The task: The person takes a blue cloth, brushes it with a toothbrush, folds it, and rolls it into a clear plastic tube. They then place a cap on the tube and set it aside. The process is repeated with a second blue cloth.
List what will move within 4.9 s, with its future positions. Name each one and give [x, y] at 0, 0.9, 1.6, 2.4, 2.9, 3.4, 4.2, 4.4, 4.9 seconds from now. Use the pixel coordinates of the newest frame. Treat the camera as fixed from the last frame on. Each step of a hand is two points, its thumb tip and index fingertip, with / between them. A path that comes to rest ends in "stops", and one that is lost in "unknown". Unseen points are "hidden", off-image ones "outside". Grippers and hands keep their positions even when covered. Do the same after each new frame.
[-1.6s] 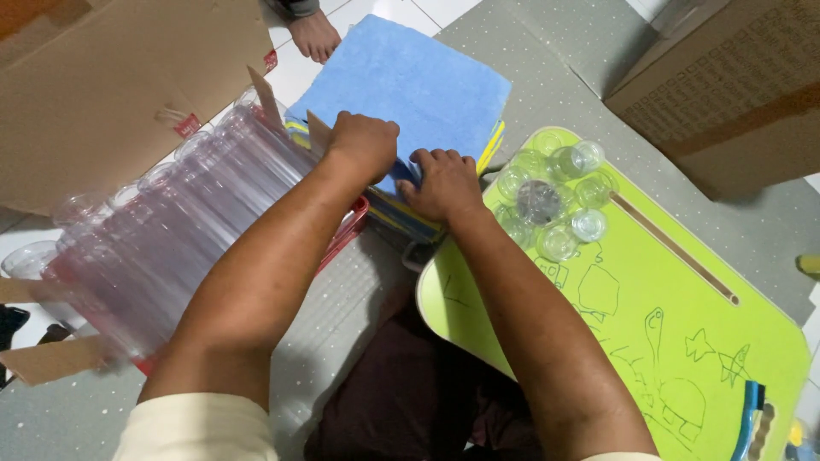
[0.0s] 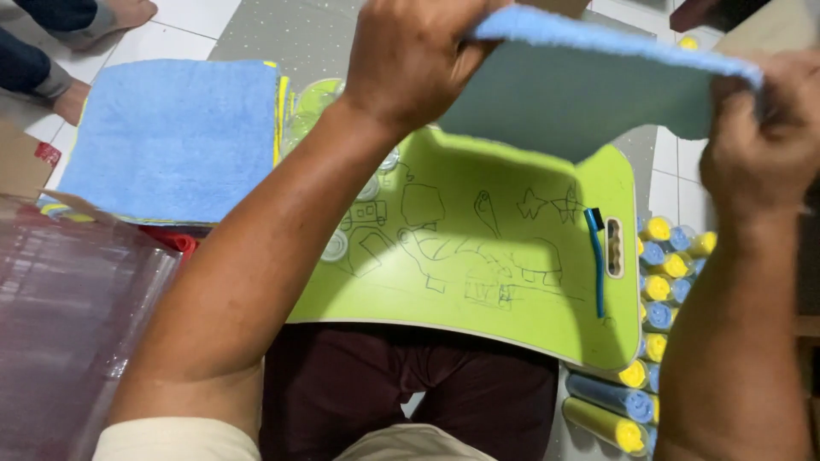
blue cloth: [596, 83] [477, 228] stops
blue toothbrush: [598, 260] [598, 260] [615, 261] [567, 325] [419, 306] [464, 313] [424, 293] [516, 311] [438, 280]
left hand: [501, 43]/[504, 24] [414, 312]/[410, 285] [387, 287]/[387, 273] [386, 290]/[385, 273] [385, 294]/[381, 266] [383, 298]/[380, 266] [384, 291]/[380, 278] [383, 291]/[378, 279] [388, 276]/[388, 267]
right hand: [726, 74]/[720, 88] [529, 328]/[524, 309] [620, 279]/[625, 278] [562, 337]/[572, 321] [439, 340]/[428, 310] [484, 349]/[470, 316] [447, 328]/[429, 297] [529, 350]/[517, 314] [468, 320]/[447, 285]

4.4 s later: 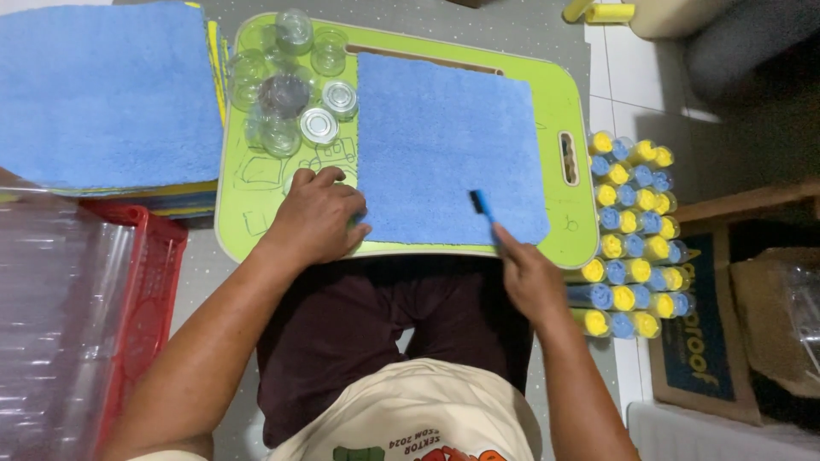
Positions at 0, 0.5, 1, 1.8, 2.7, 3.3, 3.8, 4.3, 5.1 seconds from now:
blue toothbrush: [493, 227] [419, 206] [551, 223] [505, 198] [513, 192] [408, 162] [549, 170] [456, 157] [431, 136]
left hand: [365, 226]/[358, 216] [368, 210]/[366, 202] [365, 212]/[364, 202] [367, 196]/[366, 189] [367, 191]/[367, 179] [377, 187]/[374, 170] [378, 181]/[377, 165] [371, 170]/[367, 157] [377, 159]/[375, 141]
right hand: [510, 258]/[495, 229] [452, 238]/[428, 209] [560, 254]/[550, 224] [518, 230]/[505, 202] [523, 225]/[515, 196] [433, 196]/[412, 170] [548, 208]/[541, 175] [474, 192]/[458, 167] [451, 169]/[432, 144]

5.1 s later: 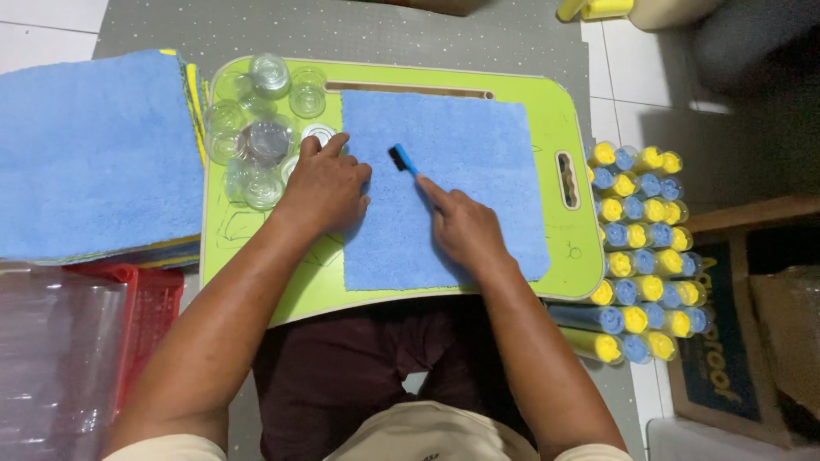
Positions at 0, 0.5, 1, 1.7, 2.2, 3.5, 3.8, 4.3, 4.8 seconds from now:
blue toothbrush: [418, 177] [511, 164] [454, 164] [386, 145] [538, 144] [433, 119] [545, 140] [567, 224] [569, 243]
left hand: [365, 201]/[362, 181] [367, 188]/[367, 168] [367, 187]/[361, 165] [369, 178]/[362, 148] [371, 173]/[365, 147] [367, 150]/[357, 125] [367, 150]/[355, 126] [397, 277]/[391, 246] [377, 313]/[378, 282]
right hand: [442, 208]/[420, 183] [520, 202]/[509, 169] [474, 198]/[456, 172] [415, 176]/[391, 151] [540, 182]/[533, 148] [450, 148]/[434, 123] [552, 167]/[543, 139] [573, 245]/[573, 223] [525, 288]/[531, 260]

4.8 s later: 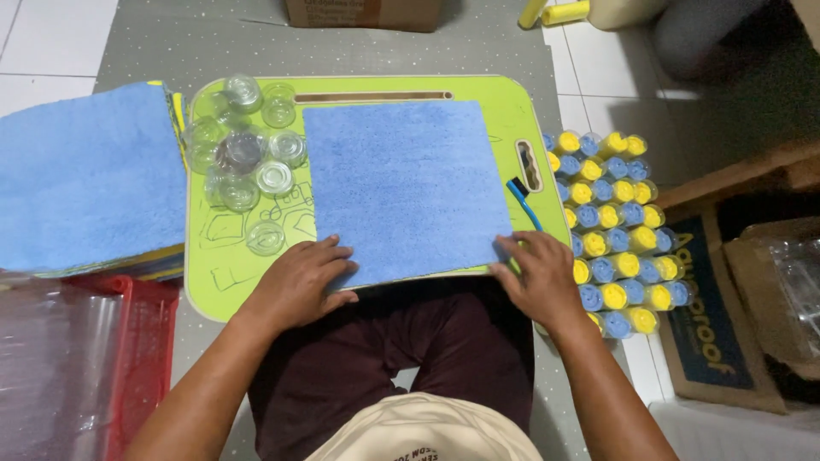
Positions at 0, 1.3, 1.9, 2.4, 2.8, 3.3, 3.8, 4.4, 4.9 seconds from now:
blue cloth: [405, 192] [413, 167] [406, 163] [404, 164] [413, 158] [436, 193] [434, 194] [437, 189] [441, 182]
left hand: [354, 300]/[354, 270] [338, 159]/[336, 158] [316, 122]/[316, 127] [327, 118]/[327, 119] [346, 92]/[349, 89] [435, 125]/[450, 116] [460, 142]/[453, 119] [449, 98]/[450, 98] [465, 114]/[457, 107]
right hand: [496, 268]/[499, 242] [515, 161]/[510, 154] [472, 118]/[471, 108] [474, 125]/[474, 119] [489, 151]/[485, 142] [480, 251]/[480, 233] [483, 256]/[480, 241] [488, 257]/[482, 245] [475, 251]/[475, 236]

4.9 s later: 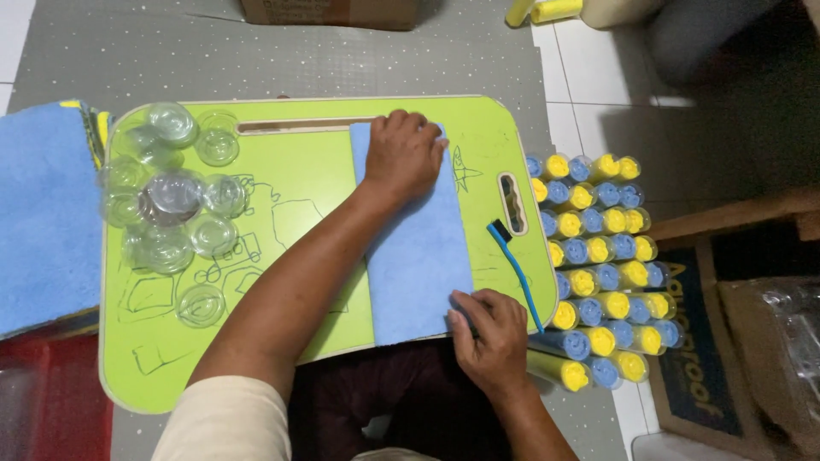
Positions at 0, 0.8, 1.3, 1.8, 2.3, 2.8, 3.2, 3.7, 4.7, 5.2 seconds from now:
blue cloth: [413, 233] [387, 238] [387, 238] [387, 238] [387, 238] [387, 238] [387, 238] [387, 238] [387, 238] [411, 244]
clear plastic tube: hidden hidden hidden hidden outside outside [228, 284] [283, 257] [291, 215] [291, 215]
left hand: [441, 146]/[433, 136] [428, 184]/[415, 151] [248, 294]/[238, 270] outside outside outside [199, 277]/[163, 217] [288, 232]/[261, 182] [384, 352]/[395, 307] [395, 342]/[397, 320]
right hand: [452, 314]/[452, 296] [395, 304]/[393, 259] [255, 382]/[244, 365] outside outside outside [241, 449]/[227, 390] [266, 393]/[276, 314] [454, 333]/[440, 318] [466, 320]/[460, 305]

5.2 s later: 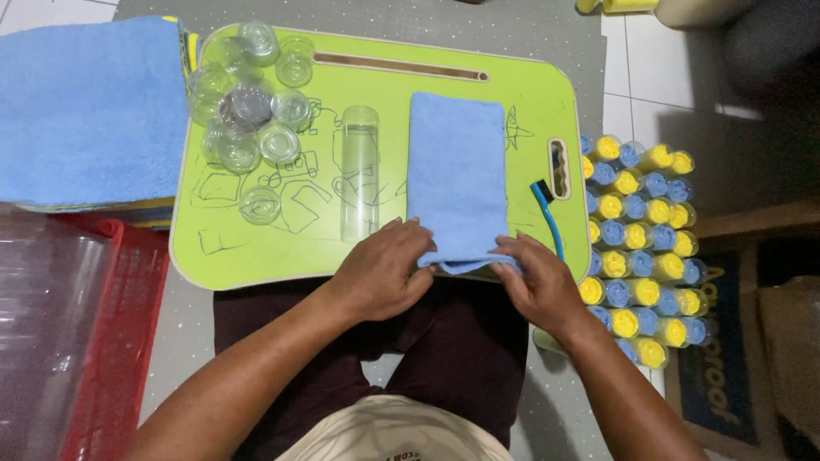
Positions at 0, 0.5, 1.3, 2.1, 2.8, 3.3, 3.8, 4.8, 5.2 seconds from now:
blue cloth: [457, 183] [459, 165] [459, 161] [460, 162] [459, 161] [459, 193] [464, 196] [461, 197] [457, 193]
left hand: [428, 269]/[431, 252] [434, 173]/[422, 175] [465, 199]/[463, 180] [459, 200]/[468, 173] [462, 197]/[467, 171] [429, 195]/[439, 184] [440, 230]/[447, 198] [438, 220]/[425, 215] [430, 194]/[437, 182]
right hand: [497, 265]/[493, 251] [493, 163]/[490, 161] [485, 167]/[494, 151] [484, 134]/[482, 115] [463, 125]/[463, 109] [480, 203]/[470, 190] [500, 213]/[490, 204] [471, 225]/[471, 212] [478, 198]/[471, 187]

